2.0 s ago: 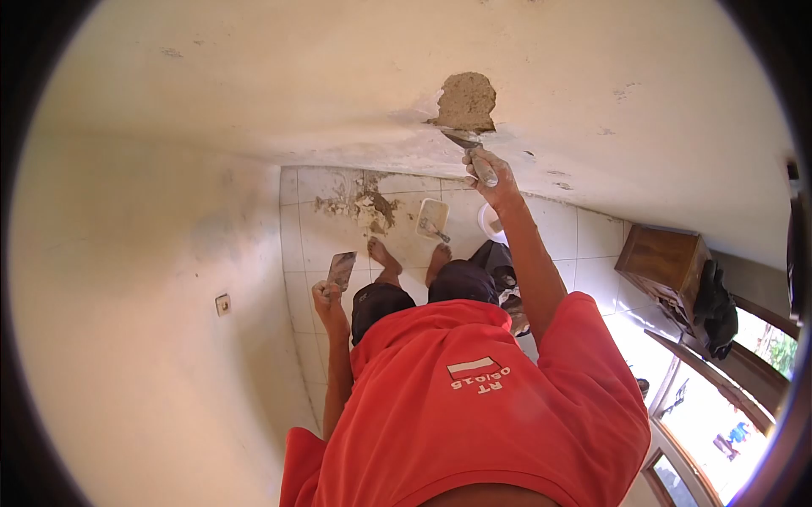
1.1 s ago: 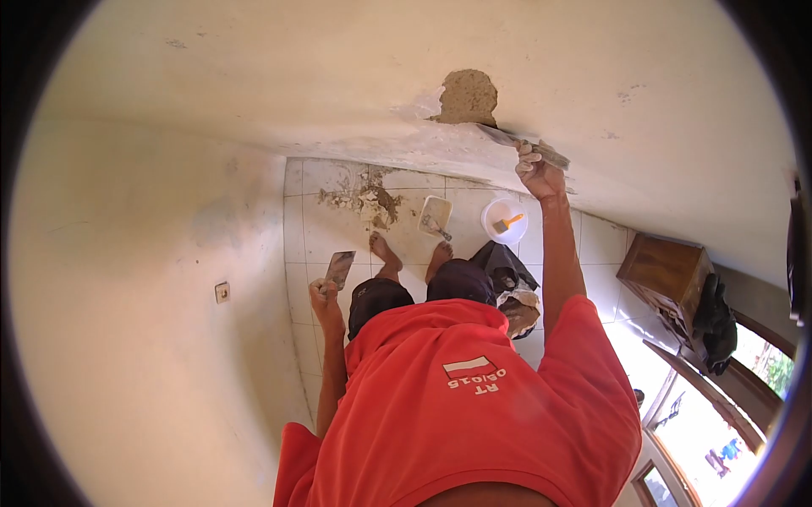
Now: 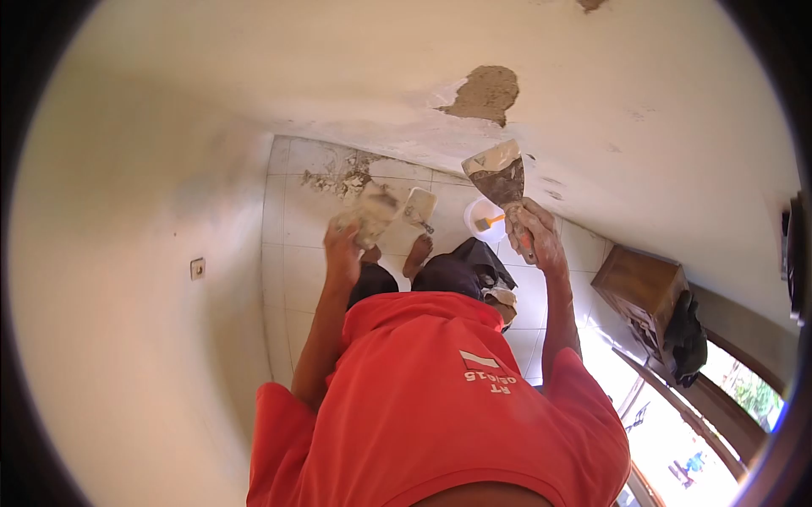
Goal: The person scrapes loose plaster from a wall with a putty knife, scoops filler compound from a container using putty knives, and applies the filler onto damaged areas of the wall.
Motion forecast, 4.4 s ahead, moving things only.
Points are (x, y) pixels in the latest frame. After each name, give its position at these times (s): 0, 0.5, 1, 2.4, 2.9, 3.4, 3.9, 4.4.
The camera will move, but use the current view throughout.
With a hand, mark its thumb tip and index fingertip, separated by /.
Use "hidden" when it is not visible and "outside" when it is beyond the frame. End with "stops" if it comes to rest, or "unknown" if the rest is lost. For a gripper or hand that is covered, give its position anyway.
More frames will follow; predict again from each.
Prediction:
wide putty knife with grey-orange handle: (507, 194) (491, 189) (491, 180) (496, 191) (460, 211) (488, 199) (509, 158) (539, 167)
flat rectangular metal scraper: (370, 215) (425, 181) (426, 187) (391, 166) (408, 173) (348, 205) (359, 216) (361, 219)
left hand: (355, 223)/(352, 213) (410, 181)/(415, 175) (407, 186)/(400, 169) (375, 177)/(367, 164) (378, 188)/(379, 175) (352, 203)/(349, 196) (349, 227)/(344, 223) (349, 232)/(343, 228)
right hand: (524, 213)/(510, 214) (509, 213)/(501, 185) (505, 208)/(501, 181) (511, 213)/(502, 209) (488, 227)/(471, 237) (497, 218)/(492, 220) (520, 174)/(515, 176) (544, 182)/(540, 184)

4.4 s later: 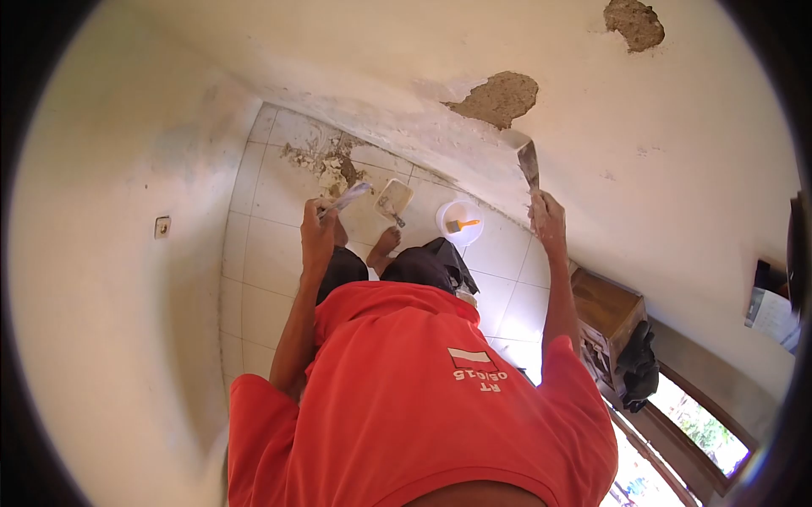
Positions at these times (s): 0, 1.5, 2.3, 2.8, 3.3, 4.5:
wide putty knife with grey-orange handle: (533, 180) (540, 168) (499, 147) (522, 152) (512, 172) (514, 176)
right hand: (535, 195)/(529, 196) (541, 188)/(545, 180) (503, 167)/(507, 163) (532, 174)/(536, 169) (519, 194)/(522, 189) (521, 199)/(523, 194)

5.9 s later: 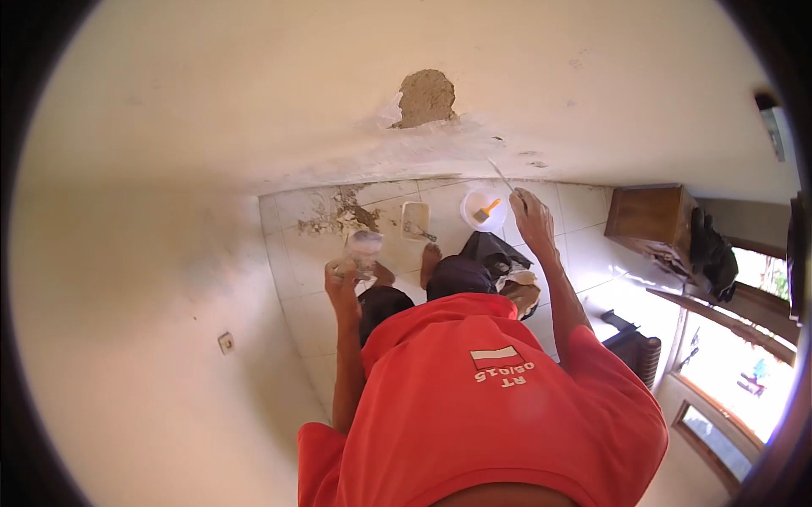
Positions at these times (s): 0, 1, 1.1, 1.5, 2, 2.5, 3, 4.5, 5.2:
wide putty knife with grey-orange handle: (506, 181) (367, 242) (363, 239) (371, 259) (317, 287) (419, 238) (481, 175) (472, 154) (504, 160)
flat rectangular metal scraper: (360, 253) (305, 248) (299, 249) (268, 226) (290, 229) (285, 214) (278, 282) (297, 275) (307, 275)
left hand: (353, 266)/(347, 261) (283, 249)/(284, 230) (276, 252)/(277, 235) (250, 237)/(248, 225) (275, 236)/(263, 230) (285, 223)/(282, 213) (271, 286)/(263, 280) (290, 277)/(284, 270) (299, 275)/(294, 269)
right hand: (516, 199)/(519, 196) (396, 262)/(384, 255) (391, 261)/(380, 255) (370, 289)/(372, 286) (325, 308)/(324, 317) (423, 261)/(415, 248) (473, 176)/(486, 170) (468, 148)/(480, 148) (510, 159)/(504, 162)

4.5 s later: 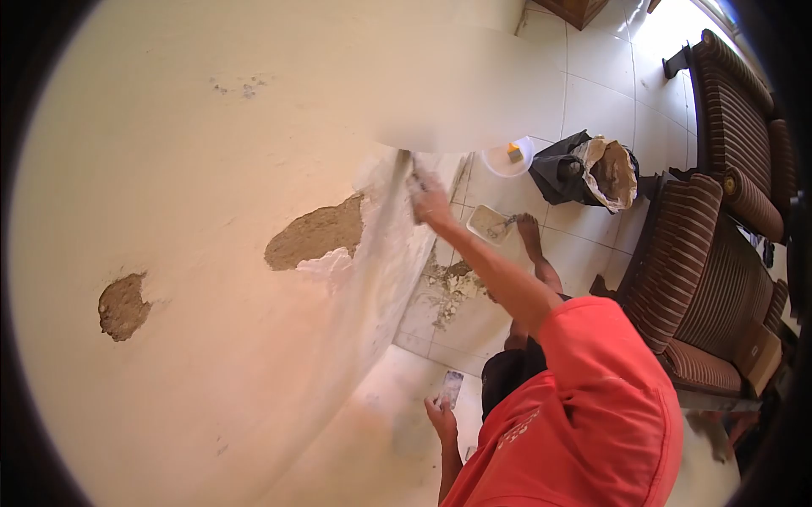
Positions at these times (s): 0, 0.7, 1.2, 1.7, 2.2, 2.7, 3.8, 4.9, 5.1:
wide putty knife with grey-orange handle: (416, 175) (425, 153) (436, 152) (450, 186) (452, 227) (482, 292) (400, 194) (397, 201) (420, 228)
flat rectangular metal scraper: (449, 389) (455, 382) (449, 375) (429, 333) (386, 301) (414, 285) (446, 373) (453, 382) (449, 379)
left hand: (445, 397)/(437, 397) (449, 389)/(442, 388) (444, 383)/(436, 381) (411, 345)/(408, 343) (367, 319)/(356, 306) (407, 316)/(396, 315) (440, 380)/(433, 379) stops
right hand: (406, 179)/(413, 161) (426, 145)/(428, 153) (438, 152)/(440, 164) (471, 182)/(462, 193) (502, 244)/(462, 229) (512, 298)/(500, 302) (396, 192)/(402, 179) (390, 206)/(395, 200) (411, 219)/(409, 216)

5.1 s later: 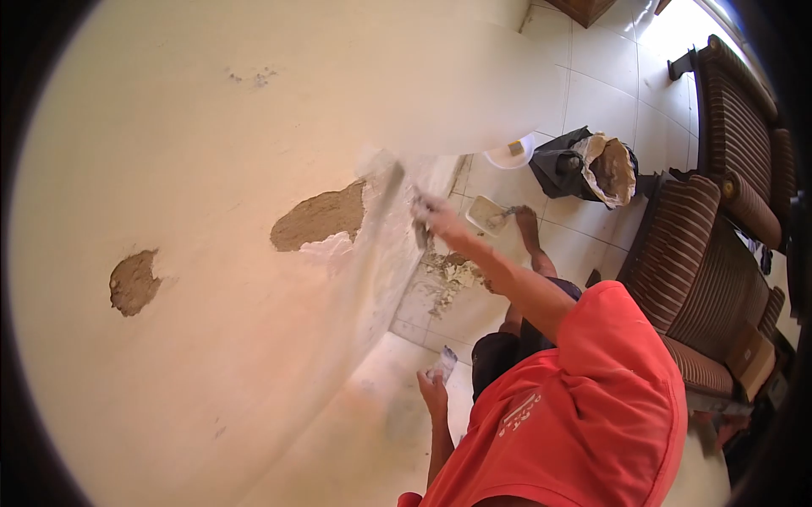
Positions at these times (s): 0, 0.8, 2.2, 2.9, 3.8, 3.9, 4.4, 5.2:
wide putty knife with grey-orange handle: (420, 215) (384, 181) (489, 217) (495, 213) (485, 200) (485, 201) (487, 215) (490, 225)
flat rectangular metal scraper: (444, 365) (431, 372) (473, 256) (488, 244) (493, 246) (493, 246) stops
small dark-handled putty knife: (502, 214) (502, 214) (502, 214) (502, 214) (487, 207) stops
left hand: (438, 371)/(430, 369) (426, 379)/(420, 376) (462, 252)/(461, 248) (478, 235)/(478, 235) (485, 234)/(480, 232) (485, 234)/(480, 232) stops
right hand: (412, 206)/(410, 203) (383, 189)/(378, 190) (492, 212)/(494, 210) (505, 217)/(503, 207) (493, 206)/(494, 197) (493, 205)/(493, 197) (496, 216)/(494, 215) (495, 222)/(496, 221)

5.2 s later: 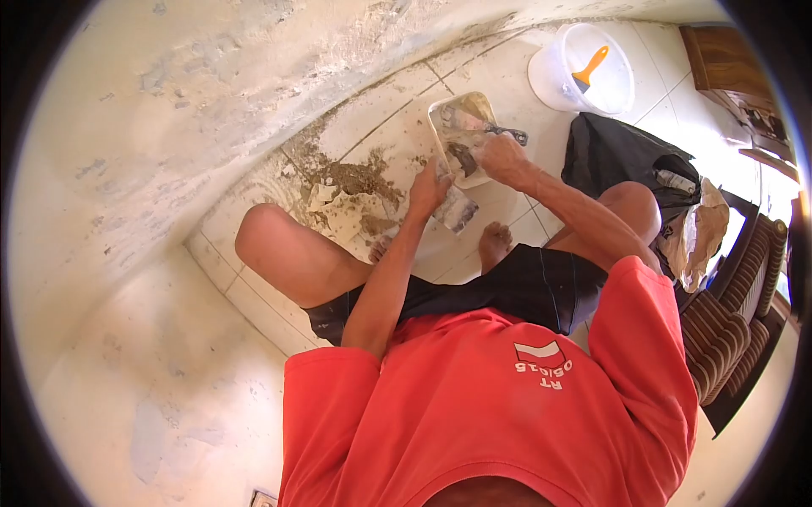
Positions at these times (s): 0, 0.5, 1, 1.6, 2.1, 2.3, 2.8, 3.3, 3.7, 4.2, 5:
wide putty knife with grey-orange handle: (469, 156) (476, 138) (520, 118) hidden hidden hidden hidden hidden hidden hidden hidden
flat rectangular metal scraper: (454, 208) (454, 206) (439, 198) (380, 298) hidden hidden hidden hidden outside outside outside
left hand: (454, 178)/(441, 161) (451, 177)/(438, 163) (430, 189)/(424, 169) (332, 302)/(324, 266) unknown
right hand: (484, 158)/(485, 158) (498, 142)/(491, 131) (549, 141)/(547, 112) unknown

